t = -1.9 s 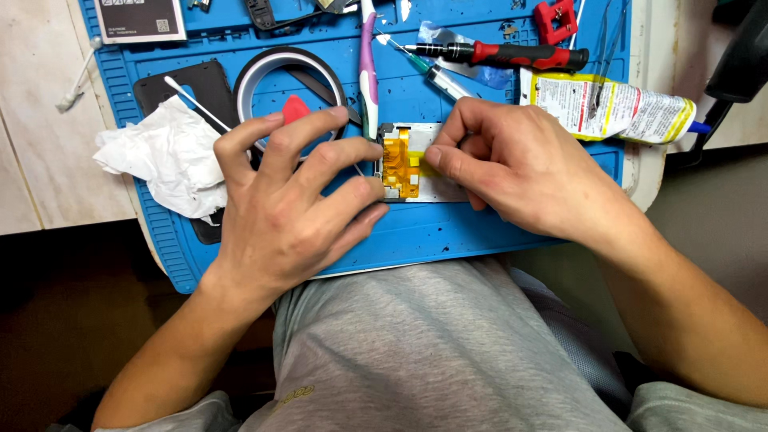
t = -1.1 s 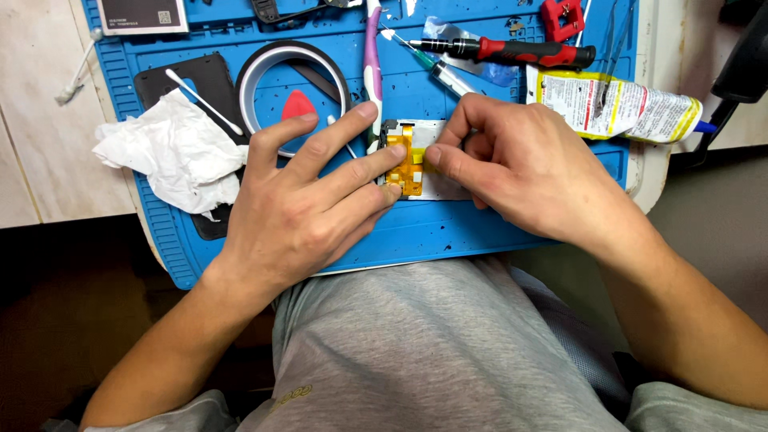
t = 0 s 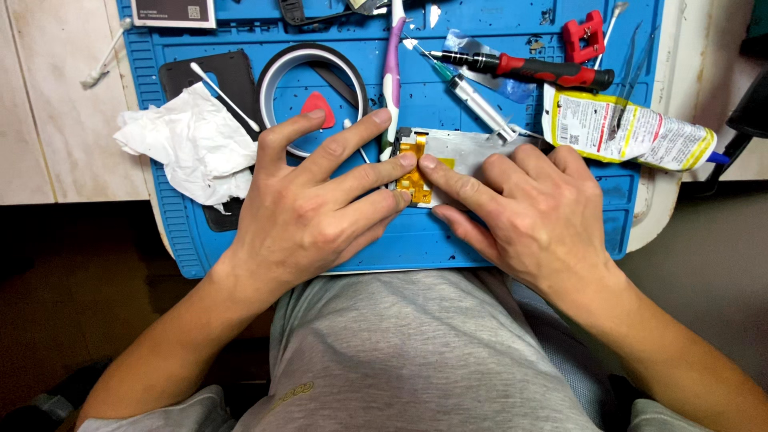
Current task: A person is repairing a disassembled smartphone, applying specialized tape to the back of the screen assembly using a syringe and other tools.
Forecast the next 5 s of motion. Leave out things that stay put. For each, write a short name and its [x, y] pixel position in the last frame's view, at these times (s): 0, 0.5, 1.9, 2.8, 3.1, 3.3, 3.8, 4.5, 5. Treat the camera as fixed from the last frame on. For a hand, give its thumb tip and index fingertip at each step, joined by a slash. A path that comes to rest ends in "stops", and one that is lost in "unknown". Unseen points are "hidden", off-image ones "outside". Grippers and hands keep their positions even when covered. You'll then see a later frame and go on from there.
phone screen assembly with orange flex cable: [468, 168] [472, 166] [475, 169] [478, 186] [496, 198] [490, 203] [469, 233] [465, 242] [462, 239]
left hand: [404, 181]/[396, 197] [406, 193]/[401, 199] [406, 195]/[411, 163] [404, 203]/[381, 130] [421, 228]/[397, 156] [436, 219]/[401, 194] [439, 175]/[408, 197] [445, 194]/[414, 207] [445, 185]/[409, 198]
right hand: [432, 203]/[425, 156] [440, 211]/[470, 175] [444, 210]/[440, 153] [441, 222]/[466, 121] [455, 235]/[507, 125] [437, 233]/[520, 119] [470, 206]/[472, 149] [500, 166]/[478, 167] [505, 161]/[469, 165]

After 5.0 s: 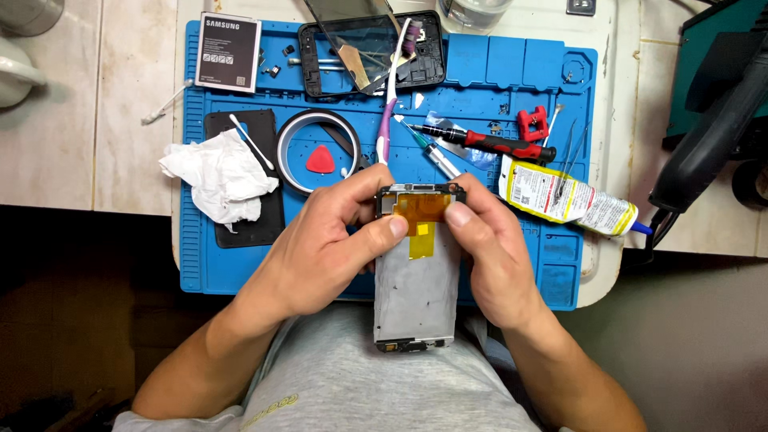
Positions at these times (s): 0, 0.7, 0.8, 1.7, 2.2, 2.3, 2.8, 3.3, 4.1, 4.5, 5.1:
phone screen assembly with orange flex cable: [418, 266] [517, 206] [507, 209] [435, 235] [433, 237] [432, 238] [433, 254] [427, 261] [422, 264] [418, 266] [395, 245]
left hand: [404, 221]/[379, 230] [361, 202]/[358, 185] [367, 208]/[360, 183] [422, 347]/[410, 163] [416, 353]/[391, 159] [416, 355]/[391, 160] [370, 209]/[382, 155] [399, 189]/[378, 195] [388, 198]/[375, 200] [383, 200]/[368, 205] [354, 169]/[346, 176]
right hand: [453, 210]/[430, 212] [558, 165]/[534, 146] [548, 169]/[526, 152] [467, 198]/[432, 169] [462, 208]/[429, 175] [462, 212]/[432, 178] [451, 229]/[435, 196] [439, 235]/[423, 203] [437, 230]/[415, 201] [429, 232]/[408, 205] [442, 227]/[402, 203]

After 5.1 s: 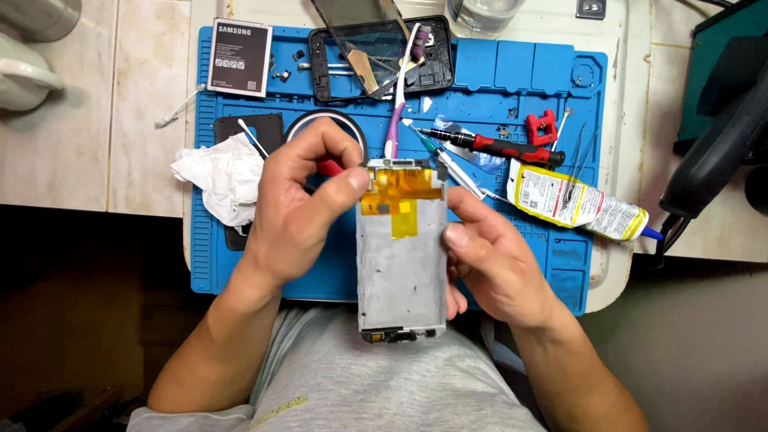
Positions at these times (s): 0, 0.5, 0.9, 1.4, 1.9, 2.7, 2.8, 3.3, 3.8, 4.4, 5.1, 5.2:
phone screen assembly with orange flex cable: [402, 250] [406, 239] [402, 234] [401, 232] [396, 234] [402, 233] [400, 232] [401, 238] [397, 238] [403, 236] [406, 242] [408, 241]
left hand: [363, 174]/[354, 181] [332, 162]/[416, 124] [344, 156]/[424, 140] [353, 153]/[428, 145] [352, 156]/[424, 148] [350, 154]/[429, 143] [346, 153]/[429, 144] [350, 159]/[431, 149] [338, 160]/[427, 148] [339, 160]/[434, 142] [369, 174]/[432, 151] [365, 174]/[433, 149]
right hand: [450, 232]/[410, 207] [450, 228]/[436, 207] [446, 224]/[454, 194] [409, 245]/[407, 214] [405, 254]/[405, 225] [519, 242]/[510, 264] [519, 242]/[510, 264] [452, 238]/[468, 255] [430, 247]/[443, 262] [444, 239]/[451, 261] [445, 243]/[456, 265] [450, 243]/[464, 262]

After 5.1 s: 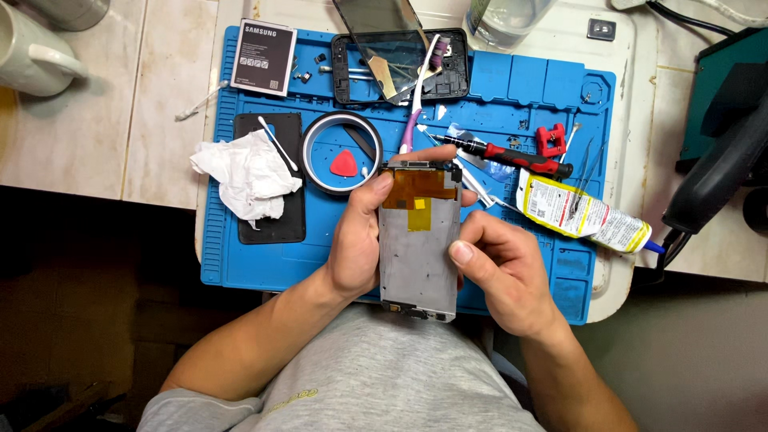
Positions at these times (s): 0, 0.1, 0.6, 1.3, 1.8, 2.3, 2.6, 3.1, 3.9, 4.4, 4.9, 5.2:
phone screen assembly with orange flex cable: [420, 241] [422, 241] [421, 244] [429, 230] [509, 173] [431, 216] [431, 221] [424, 217] stops
roll of amber Kapton tape: [342, 151] [342, 151] [342, 151] [342, 151] [342, 151] [334, 147] [368, 176] [419, 209] [436, 226] [443, 235] [482, 159] [524, 103]
left hand: [387, 174]/[448, 155] [384, 174]/[450, 154] [374, 180]/[454, 148] [368, 185]/[433, 140] [367, 197]/[356, 147] [343, 181]/[351, 141] [356, 207]/[334, 144] [361, 229]/[373, 163] [375, 222]/[396, 189] [405, 227]/[424, 199] [402, 211]/[388, 163] [393, 222]/[399, 202]
right hand: [456, 246]/[465, 267] [461, 245]/[473, 266] [468, 245]/[471, 262] [475, 232]/[466, 238] [525, 206]/[543, 195] [455, 239]/[465, 221] [446, 248]/[468, 234] [455, 249]/[478, 195] [473, 240]/[495, 210] [461, 266]/[473, 225] [491, 209]/[501, 185] [526, 143]/[538, 122]

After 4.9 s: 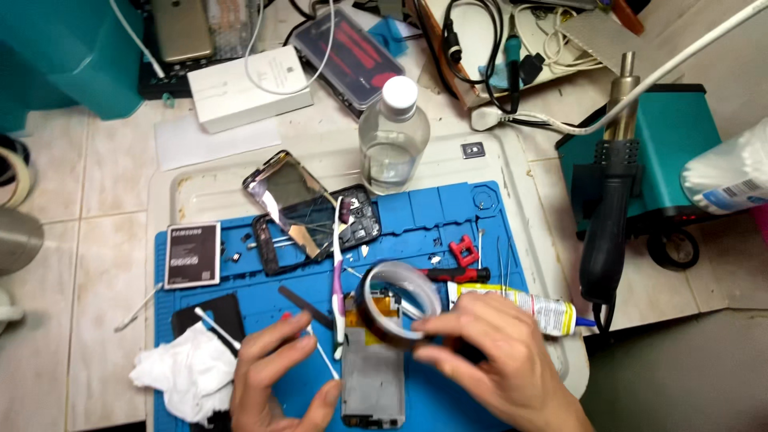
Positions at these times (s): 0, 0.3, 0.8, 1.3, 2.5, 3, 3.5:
roll of amber Kapton tape: [398, 302] [422, 238] [419, 223] stops
purple and white toothbrush: [337, 274] [337, 274] [337, 274] [337, 274] [334, 278] [321, 284] [321, 282]
left hand: [337, 377]/[314, 335] [341, 374]/[339, 359] [339, 393]/[345, 374] [299, 412]/[340, 407] [325, 352]/[313, 320] [286, 355]/[283, 325] [306, 368]/[332, 334]
right hand: [414, 356]/[417, 328] [430, 278]/[434, 257] [424, 259]/[433, 250] [423, 298]/[446, 304] [388, 374]/[403, 346] [388, 379]/[397, 357] [385, 395]/[388, 365]

